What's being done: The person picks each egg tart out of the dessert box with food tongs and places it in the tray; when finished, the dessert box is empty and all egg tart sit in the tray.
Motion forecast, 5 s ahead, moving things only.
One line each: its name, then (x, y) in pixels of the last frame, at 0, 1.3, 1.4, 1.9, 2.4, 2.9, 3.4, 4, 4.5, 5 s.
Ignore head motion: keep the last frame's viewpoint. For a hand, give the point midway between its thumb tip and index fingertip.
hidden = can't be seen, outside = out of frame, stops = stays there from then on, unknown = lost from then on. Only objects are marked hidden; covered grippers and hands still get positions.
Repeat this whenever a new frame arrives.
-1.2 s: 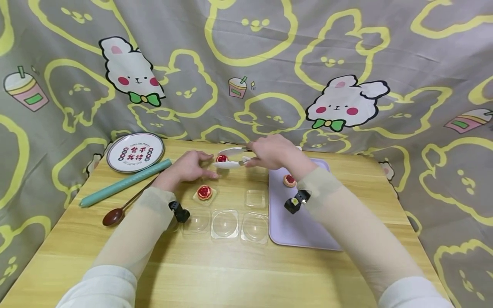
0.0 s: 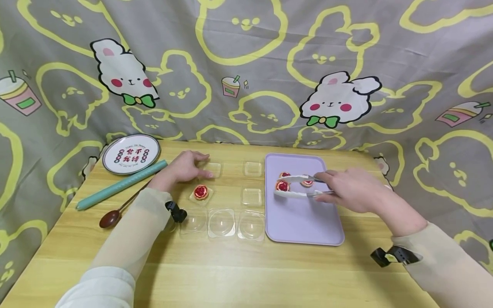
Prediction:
white-tipped metal food tongs: (311, 186) (319, 194) (319, 195) (316, 188) (297, 183) (277, 182) (254, 181) (231, 184) (224, 183) (223, 183)
egg tart with red topping: (283, 187) (290, 197) stops
left hand: (210, 165) (210, 165) (210, 165) (206, 162) (200, 183) (198, 191) stops
right hand: (316, 190) (324, 198) (325, 197) (321, 191) (302, 186) (281, 185) (255, 183) (232, 188) stops

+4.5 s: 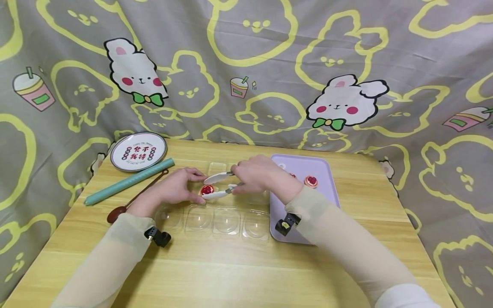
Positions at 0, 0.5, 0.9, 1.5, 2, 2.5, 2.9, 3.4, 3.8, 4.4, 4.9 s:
white-tipped metal food tongs: (230, 182) (230, 182) (230, 181) (253, 176) (296, 179) (334, 188) (350, 200) (349, 205) (349, 205) (363, 194) (370, 193)
egg tart with red topping: (207, 191) (207, 191) (207, 190) (224, 181) (264, 180) (300, 185) (316, 197) (315, 200) stops
right hand: (236, 186) (236, 186) (235, 185) (257, 179) (302, 183) (342, 194) (359, 207) (356, 211) (356, 211) (369, 203) (378, 199)

